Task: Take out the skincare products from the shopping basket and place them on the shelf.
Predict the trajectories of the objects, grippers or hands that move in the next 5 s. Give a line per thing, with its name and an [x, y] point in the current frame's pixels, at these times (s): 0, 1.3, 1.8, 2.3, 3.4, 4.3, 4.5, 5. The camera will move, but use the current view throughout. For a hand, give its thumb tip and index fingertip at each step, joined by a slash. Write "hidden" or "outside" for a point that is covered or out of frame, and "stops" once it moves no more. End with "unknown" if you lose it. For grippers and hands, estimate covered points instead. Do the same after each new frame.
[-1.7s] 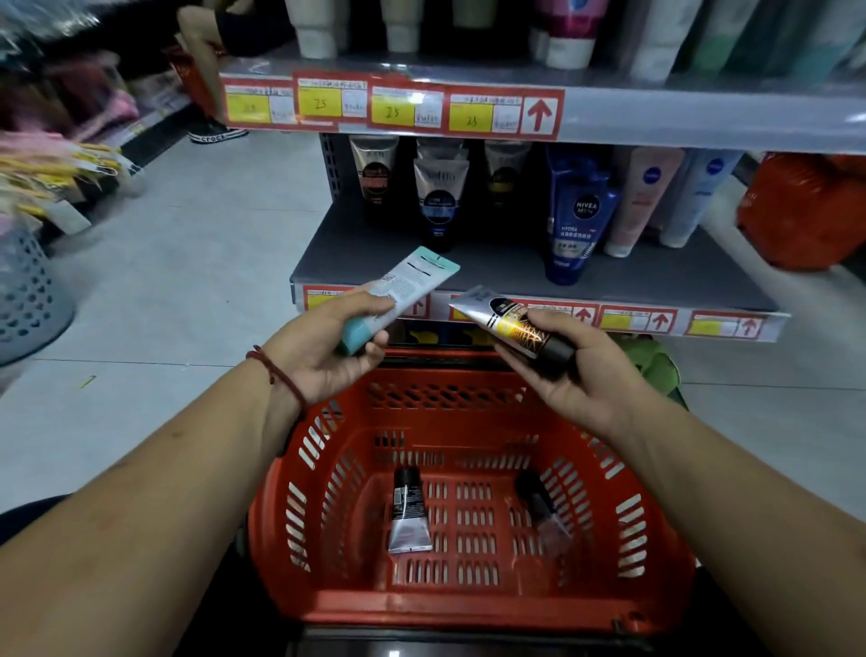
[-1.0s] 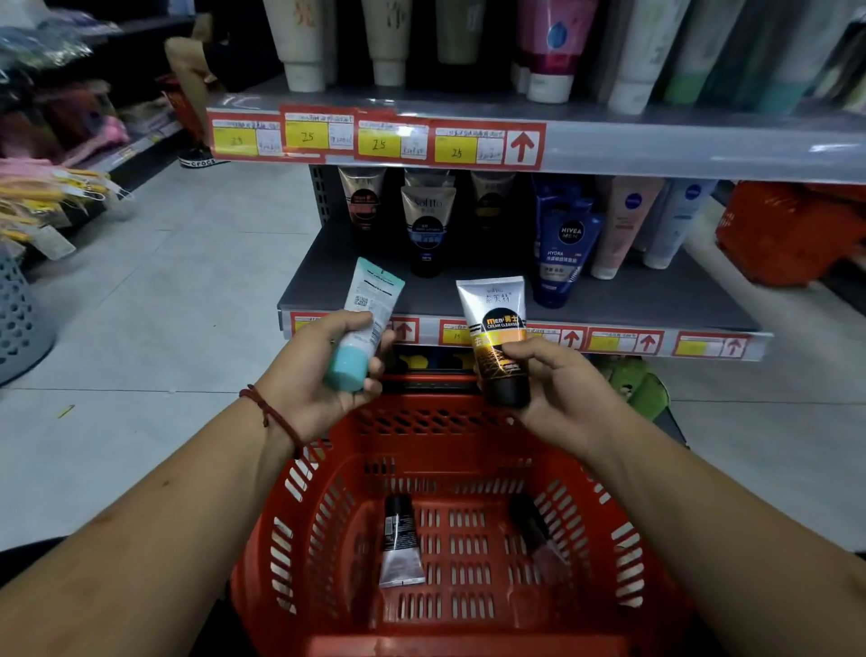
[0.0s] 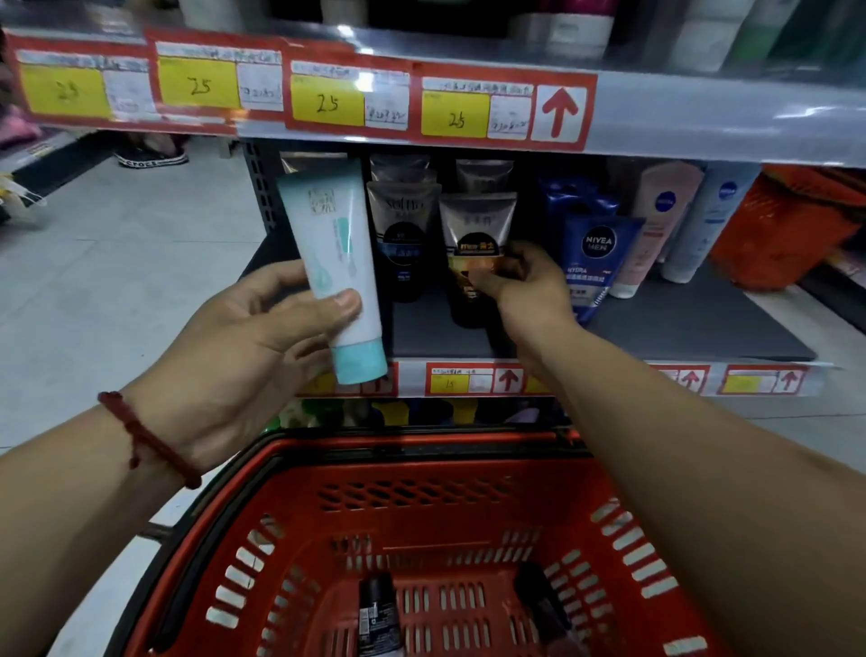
white tube with teal cap: [338, 268] [342, 271] [341, 272] [342, 280] [483, 239] outside outside outside
silver and black tube with orange label: [476, 255] [477, 252] [481, 239] [487, 224] [497, 216] stops
left hand: [345, 303]/[350, 273] [346, 298]/[356, 271] [344, 301]/[356, 273] [342, 308]/[357, 281] [534, 304]/[479, 238] outside outside outside
right hand: [471, 274]/[491, 248] [417, 319]/[446, 295] [440, 309]/[457, 288] [447, 294]/[461, 277] [526, 340]/[525, 287] outside outside outside

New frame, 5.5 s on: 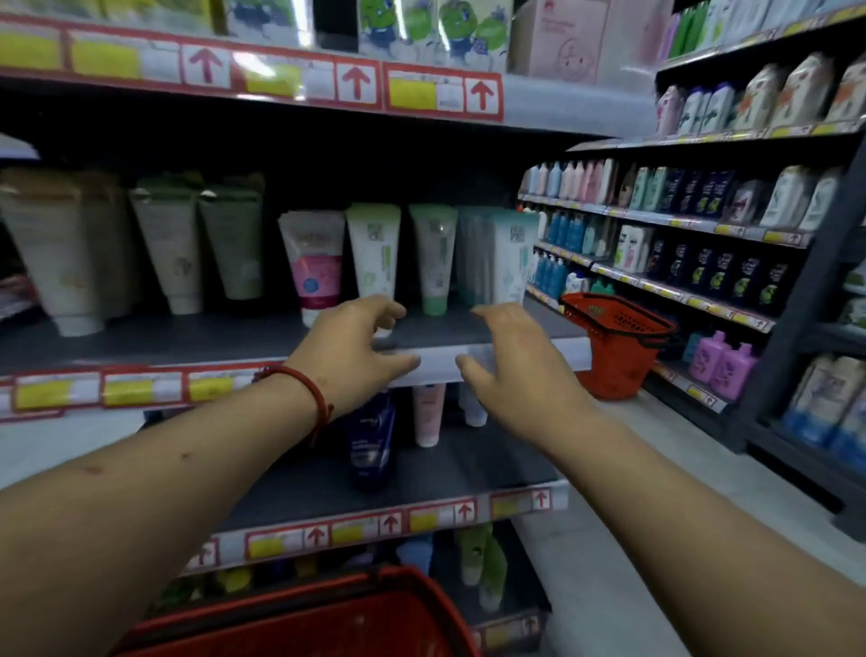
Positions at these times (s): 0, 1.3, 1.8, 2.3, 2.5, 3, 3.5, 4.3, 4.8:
silver and black tube with orange label: outside outside outside outside outside [107, 601] [115, 552] [95, 517] [118, 491]
silver and black Softto tube with blue label: outside outside outside outside outside [261, 552] [267, 513] [266, 494] [238, 460]
left hand: [420, 359]/[404, 310] outside outside outside outside [114, 614]/[130, 582] [122, 539]/[139, 531] [124, 525]/[130, 523] [131, 523]/[141, 496]
right hand: [462, 351]/[476, 306] outside outside outside outside [260, 555]/[270, 525] [276, 513]/[268, 524] [261, 517]/[272, 492] [232, 485]/[249, 456]

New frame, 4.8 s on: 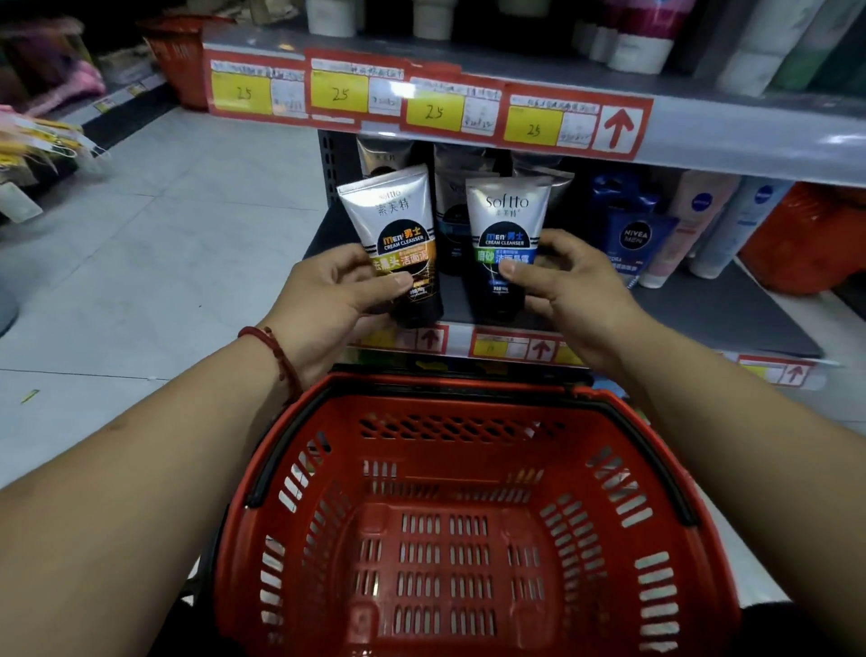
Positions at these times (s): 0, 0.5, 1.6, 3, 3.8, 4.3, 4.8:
silver and black tube with orange label: [399, 244] [518, 235] [531, 228] [538, 222] stops
silver and black Softto tube with blue label: [503, 244] [603, 245] [615, 246] [468, 242] [465, 230] stops
left hand: [404, 284]/[402, 261] [511, 263]/[509, 241] [545, 263]/[513, 247] [437, 258]/[452, 263] [424, 247]/[432, 272] [381, 216]/[418, 258] [401, 206]/[432, 254]
right hand: [499, 270]/[508, 243] [592, 268]/[598, 246] [608, 266]/[611, 245] [463, 284]/[477, 257] [519, 297]/[515, 281] [530, 225]/[501, 260] [500, 223]/[472, 255]

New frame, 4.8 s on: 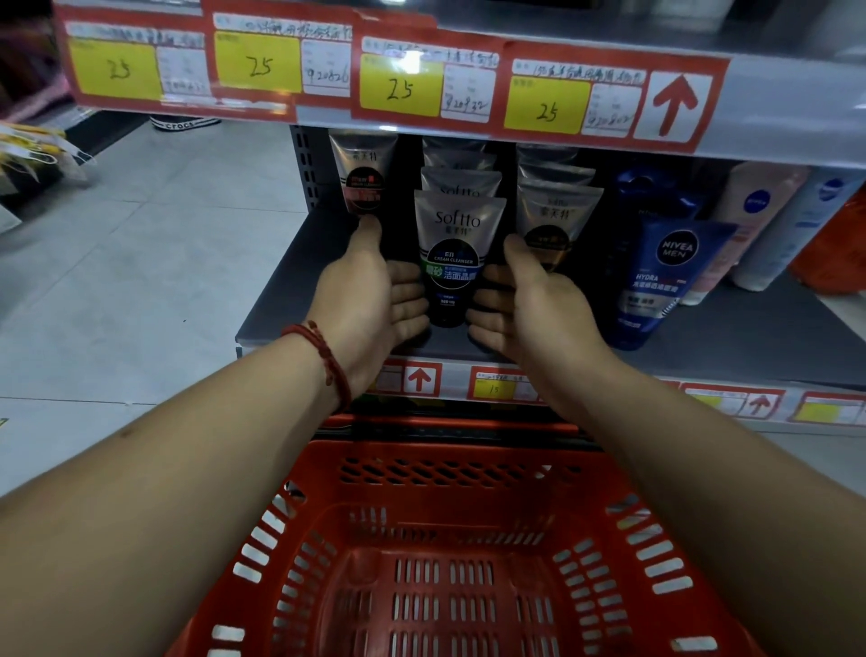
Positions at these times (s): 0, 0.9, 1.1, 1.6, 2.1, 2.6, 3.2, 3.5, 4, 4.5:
left hand: [377, 219]/[422, 275] [377, 214]/[430, 269] [376, 215]/[430, 268] [386, 218]/[430, 265] [497, 217]/[534, 272] [515, 202]/[567, 239] [505, 203]/[540, 241] [501, 204]/[522, 248] [500, 211]/[518, 257] [567, 234]/[588, 273]
right hand: [504, 238]/[470, 278] [498, 238]/[478, 265] [499, 236]/[475, 261] [505, 236]/[483, 266] [633, 225]/[581, 255] [604, 221]/[565, 267] [601, 224]/[572, 249] [606, 220]/[574, 243] [606, 219]/[575, 244] [734, 228]/[650, 264]

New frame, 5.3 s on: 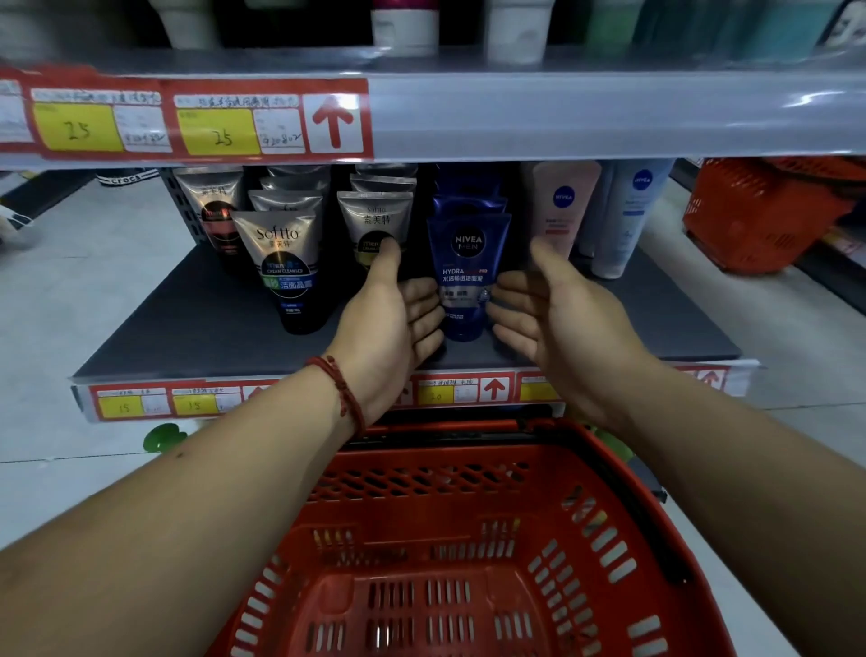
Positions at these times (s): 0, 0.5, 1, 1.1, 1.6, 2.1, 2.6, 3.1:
left hand: [393, 238]/[439, 283] [402, 237]/[447, 277] [393, 238]/[445, 282] [393, 240]/[442, 283] [393, 242]/[443, 284] [455, 308]/[459, 297] [597, 247]/[584, 272] [544, 204]/[562, 231]
right hand: [525, 242]/[495, 276] [521, 240]/[501, 265] [517, 244]/[489, 276] [518, 245]/[492, 275] [516, 243]/[494, 270] [536, 268]/[522, 270] [603, 276]/[596, 245] [575, 243]/[570, 237]

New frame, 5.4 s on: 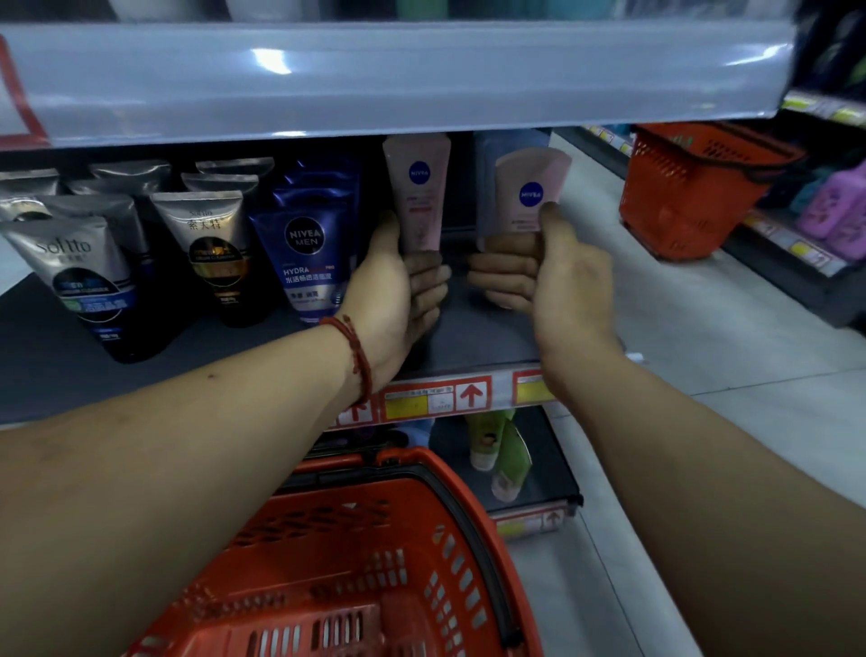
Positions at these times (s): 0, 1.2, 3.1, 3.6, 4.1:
pink Nivea tube: [526, 221] [486, 219] [419, 216] stops
left hand: [395, 218]/[445, 259] [441, 211]/[477, 251] unknown
right hand: [540, 211]/[487, 250] [516, 228]/[481, 255] unknown

